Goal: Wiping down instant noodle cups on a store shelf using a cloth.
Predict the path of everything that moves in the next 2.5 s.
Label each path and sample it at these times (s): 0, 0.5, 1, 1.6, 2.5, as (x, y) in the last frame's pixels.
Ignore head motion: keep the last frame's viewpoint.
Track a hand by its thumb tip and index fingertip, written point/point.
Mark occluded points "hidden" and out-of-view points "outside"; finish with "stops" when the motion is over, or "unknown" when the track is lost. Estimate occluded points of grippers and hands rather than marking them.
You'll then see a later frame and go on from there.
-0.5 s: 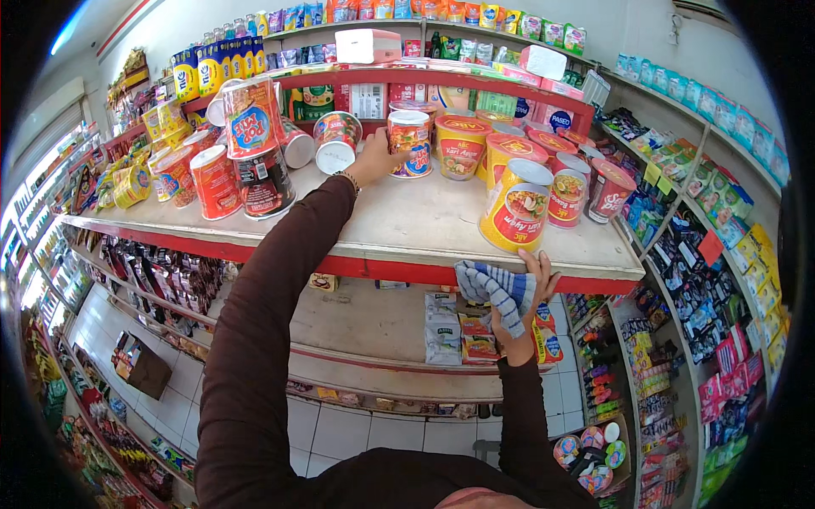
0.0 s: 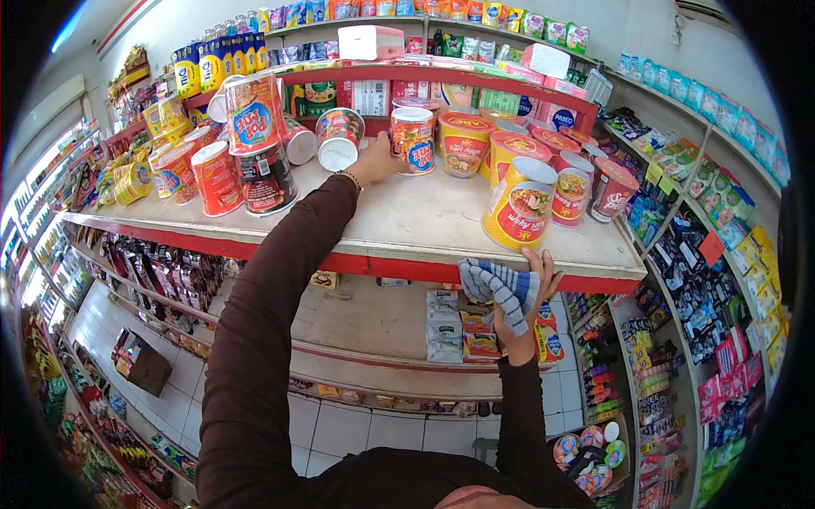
green and red noodle cup: (339, 136) (334, 126) (335, 112) (378, 334) (417, 381)
blue and grey striped cloth: (500, 289) (500, 290) (502, 285) (478, 331) (465, 388)
left hand: (415, 171)/(390, 144) (369, 120)/(344, 100) (359, 136)/(323, 105) (375, 362)/(330, 323) (432, 410)/(396, 375)
right hand: (495, 286)/(526, 257) (497, 286)/(527, 256) (499, 288)/(520, 256) (451, 345)/(469, 313) (439, 384)/(454, 357)

